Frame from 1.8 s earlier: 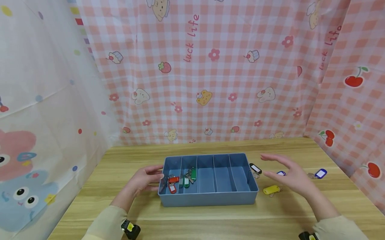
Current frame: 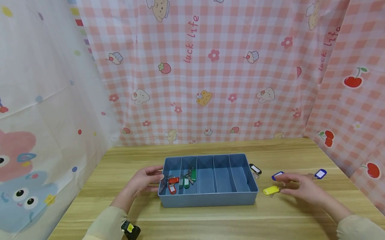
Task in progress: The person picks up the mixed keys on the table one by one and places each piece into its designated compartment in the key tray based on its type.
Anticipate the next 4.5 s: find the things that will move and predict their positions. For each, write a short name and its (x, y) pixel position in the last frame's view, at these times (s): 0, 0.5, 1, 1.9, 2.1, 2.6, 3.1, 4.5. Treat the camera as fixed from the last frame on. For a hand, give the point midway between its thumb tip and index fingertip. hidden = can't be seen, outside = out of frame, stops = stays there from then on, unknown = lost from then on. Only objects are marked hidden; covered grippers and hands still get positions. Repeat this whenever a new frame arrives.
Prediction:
key with yellow tag: (272, 191) (272, 191) (272, 190) (272, 191) (273, 190) (276, 186) (280, 181) (258, 166)
right hand: (272, 182) (273, 184) (273, 185) (274, 186) (274, 183) (276, 177) (276, 170) (255, 156)

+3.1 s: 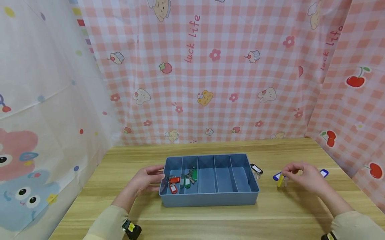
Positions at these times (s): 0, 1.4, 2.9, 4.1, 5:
key with yellow tag: (281, 181) (259, 166) (221, 162) (208, 164) (205, 174)
right hand: (277, 170) (256, 156) (218, 152) (205, 155) (204, 155)

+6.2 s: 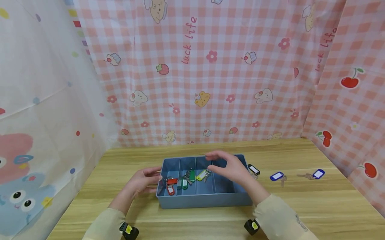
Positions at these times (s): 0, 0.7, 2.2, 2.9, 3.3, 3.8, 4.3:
right hand: (205, 160) (218, 160) (254, 160) (268, 158) (278, 158) (290, 159) (297, 165)

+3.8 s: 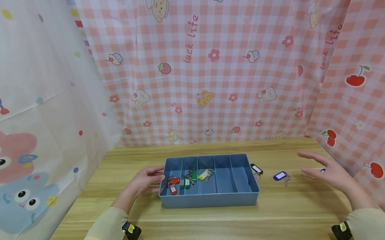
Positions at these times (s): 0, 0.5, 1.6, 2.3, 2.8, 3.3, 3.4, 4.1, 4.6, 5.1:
key with blue tag: (322, 171) (322, 171) (320, 175) (319, 176) (318, 176) (314, 177) (313, 177) (314, 177) (313, 174) (303, 171)
right hand: (294, 159) (301, 165) (310, 173) (310, 175) (309, 175) (309, 175) (308, 175) (309, 171) (305, 166) (297, 162)

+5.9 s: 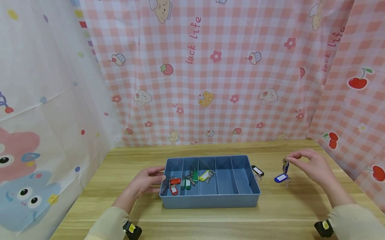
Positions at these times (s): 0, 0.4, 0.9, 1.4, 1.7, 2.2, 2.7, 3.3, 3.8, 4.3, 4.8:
key with blue tag: (286, 167) (273, 163) (258, 160) (245, 160) (238, 162) (231, 166) (230, 171) (230, 174) (230, 176) (224, 182) (224, 182)
right hand: (282, 156) (270, 154) (255, 151) (241, 152) (235, 153) (227, 156) (225, 161) (225, 165) (225, 167) (225, 163) (234, 163)

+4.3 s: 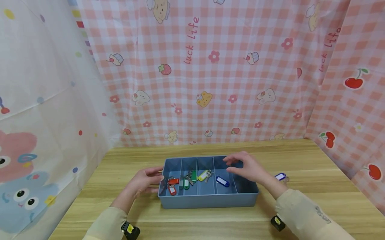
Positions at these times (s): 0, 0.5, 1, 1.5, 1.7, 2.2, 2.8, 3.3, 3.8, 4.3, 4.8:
right hand: (223, 163) (232, 163) (244, 162) (253, 160) (256, 160) (266, 161) (273, 166) (275, 169) (277, 170) (277, 172) (277, 175)

